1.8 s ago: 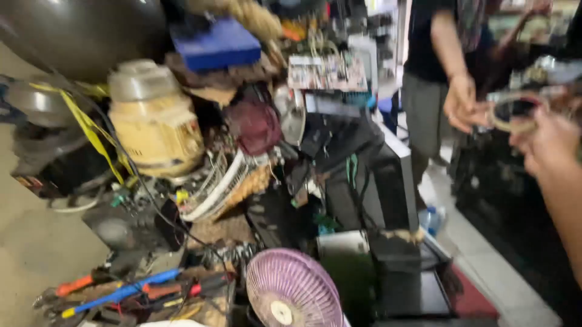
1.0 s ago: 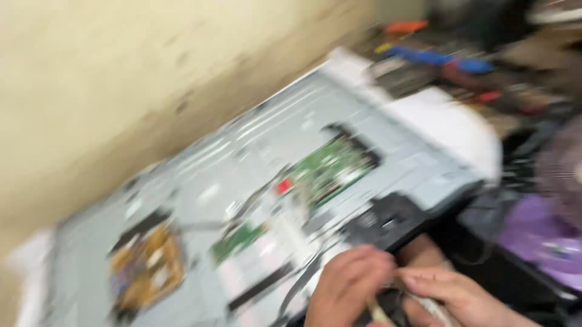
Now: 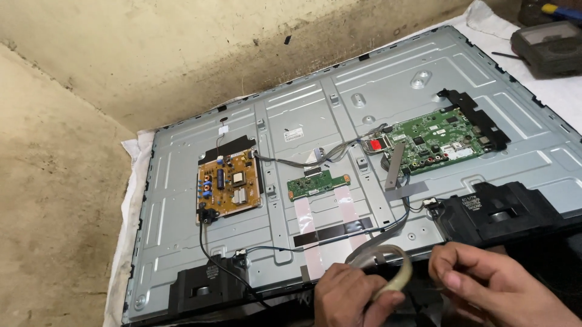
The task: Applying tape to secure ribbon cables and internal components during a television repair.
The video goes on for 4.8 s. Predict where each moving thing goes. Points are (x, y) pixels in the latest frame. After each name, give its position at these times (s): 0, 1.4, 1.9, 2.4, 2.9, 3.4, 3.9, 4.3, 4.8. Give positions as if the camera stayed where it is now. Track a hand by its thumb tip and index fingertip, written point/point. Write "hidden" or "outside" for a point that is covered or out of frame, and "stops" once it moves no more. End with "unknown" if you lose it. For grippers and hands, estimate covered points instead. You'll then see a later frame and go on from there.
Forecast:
roll of clear tape: (382, 271) (316, 134) (306, 126) (300, 121) stops
metal cutter blade: (395, 166) (395, 166) (395, 166) (395, 166) (395, 166) (395, 166) (392, 168) (379, 117) (384, 93)
left hand: (402, 293)/(384, 290) (321, 106)/(317, 111) (324, 108)/(321, 111) (319, 111)/(320, 113) (319, 107)/(318, 109) (318, 109)/(323, 107) (320, 108)/(323, 104) (319, 104)/(323, 108) (326, 109)/(321, 110)
right hand: (443, 273)/(450, 285) (342, 104)/(341, 100) (350, 109)/(352, 107) (352, 109)/(356, 108) (354, 109)/(358, 108) (397, 164)/(381, 156) (402, 166)/(390, 154) (381, 108)/(379, 111) (382, 88)/(388, 80)

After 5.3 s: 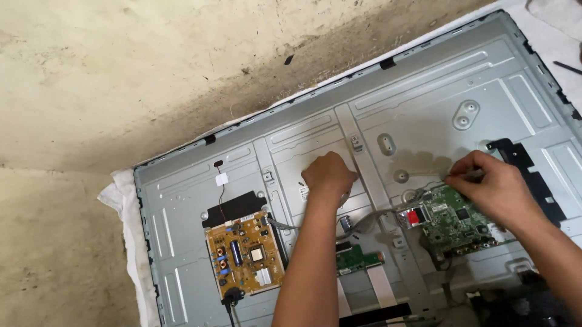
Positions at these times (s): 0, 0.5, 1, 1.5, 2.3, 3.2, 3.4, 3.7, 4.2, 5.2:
roll of clear tape: (332, 189) (330, 188) (329, 191) (313, 182) (311, 173) stops
metal cutter blade: (446, 174) (408, 182) (364, 181) (363, 184) (384, 181) (371, 183) (370, 183) (371, 184) (375, 190) (377, 182)
left hand: (353, 176)/(346, 186) (352, 173)/(339, 178) (334, 170)/(335, 179) (327, 162)/(325, 167) (366, 193)/(356, 171) (369, 192)/(357, 167) (368, 193)/(356, 168) (365, 194)/(356, 168) (368, 197)/(357, 168) (365, 193)/(357, 168)
right hand: (448, 182)/(455, 176) (418, 188)/(419, 196) (365, 200)/(369, 190) (364, 207)/(362, 190) (384, 196)/(383, 174) (378, 193)/(372, 168) (379, 193)/(371, 169) (379, 197)/(372, 172) (380, 201)/(375, 179) (381, 194)/(374, 167)

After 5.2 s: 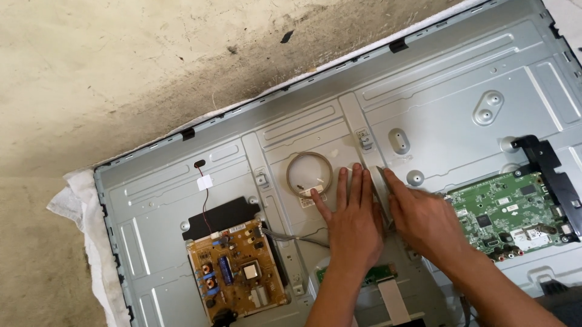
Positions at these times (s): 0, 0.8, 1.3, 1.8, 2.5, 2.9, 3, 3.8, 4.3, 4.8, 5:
metal cutter blade: (386, 183) (386, 186) (430, 157) (380, 151) (380, 156) (379, 155) (379, 155) (389, 157) (417, 209) (400, 268) (420, 257)
left hand: (377, 200)/(367, 170) (377, 200)/(367, 171) (376, 201)/(367, 170) (393, 200)/(375, 174) (391, 203)/(375, 176) (391, 202)/(374, 175) (391, 202)/(374, 175) (390, 205)/(365, 176) (323, 320)/(318, 298) (335, 324)/(341, 319) (336, 319)/(339, 314)
right hand: (393, 200)/(385, 169) (395, 206)/(388, 177) (440, 171)/(435, 167) (384, 151)/(389, 146) (381, 157)/(384, 151) (374, 166)/(385, 149) (373, 167)/(386, 150) (380, 174)/(389, 159) (407, 229)/(414, 215) (397, 276)/(402, 257) (417, 266)/(422, 250)

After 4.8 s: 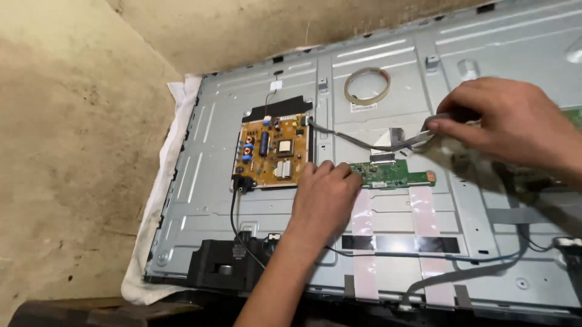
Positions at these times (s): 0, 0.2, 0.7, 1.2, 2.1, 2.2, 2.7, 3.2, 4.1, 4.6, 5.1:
metal cutter blade: (440, 121) (467, 100) (466, 105) (465, 107) (460, 112) (461, 114) (433, 151) (381, 220) (390, 225) stops
pale pink ribbon cable: (365, 243) (365, 243) (365, 243) (365, 243) (359, 231) (359, 232) (362, 250) (374, 241) stops
left hand: (348, 185)/(356, 184) (350, 186)/(355, 185) (365, 178)/(361, 185) (360, 180)/(359, 190) (374, 194)/(349, 181) (372, 195)/(344, 183) (385, 258)/(374, 235) (354, 249)/(359, 235) (359, 246)/(361, 232) (360, 246)/(363, 232) (367, 247)/(365, 233)
right hand: (435, 123)/(446, 113) (461, 104)/(472, 99) (463, 108)/(473, 102) (462, 112)/(475, 107) (457, 118)/(470, 111) (458, 119)/(470, 112) (432, 166)/(431, 149) (377, 237)/(381, 220) (382, 241)/(395, 225) (382, 241)/(393, 224) (380, 242)/(390, 222)

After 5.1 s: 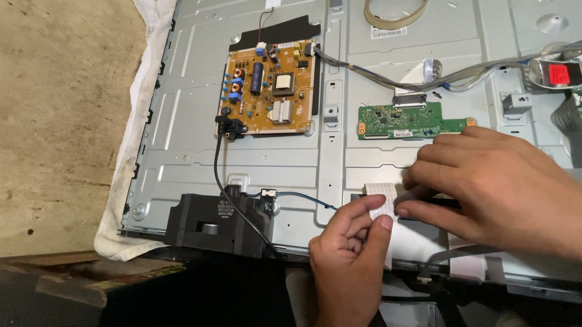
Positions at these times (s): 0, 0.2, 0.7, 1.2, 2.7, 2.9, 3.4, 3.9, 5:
metal cutter blade: (415, 194) (415, 195) (421, 179) (463, 227) (455, 202) (455, 203) (453, 203) (450, 204) (454, 209)
pale pink ribbon cable: (382, 209) (382, 208) (384, 209) (391, 209) (396, 199) (396, 198) (394, 199) stops
left hand: (386, 220)/(384, 201) (386, 218)/(384, 202) (388, 217)/(385, 204) (389, 217)/(391, 204) (395, 205)/(394, 197) (395, 204)/(393, 195) (393, 206)/(391, 196) stops
right hand: (403, 214)/(417, 188) (402, 213)/(420, 190) (410, 202)/(422, 169) (426, 236)/(410, 240) (410, 206)/(416, 228) (410, 207)/(418, 228) (407, 209)/(416, 226) (407, 208)/(412, 230) (414, 213)/(423, 228)

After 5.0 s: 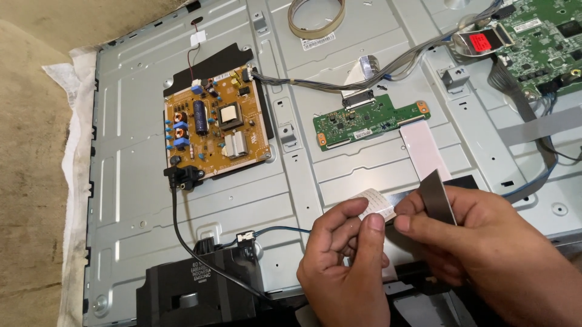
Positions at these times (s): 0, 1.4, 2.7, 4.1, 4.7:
metal cutter blade: (436, 199) (475, 203) (410, 127) outside outside
pale pink ribbon cable: (376, 209) (372, 205) (358, 223) (366, 200) (365, 197)
left hand: (373, 219)/(365, 207) (376, 215)/(366, 206) (338, 172)/(343, 164) (338, 152)/(339, 158) (337, 151)/(337, 157)
right hand: (400, 215)/(414, 228) (421, 227)/(414, 217) (386, 162)/(380, 125) (388, 7)/outside (381, 40)/(375, 28)

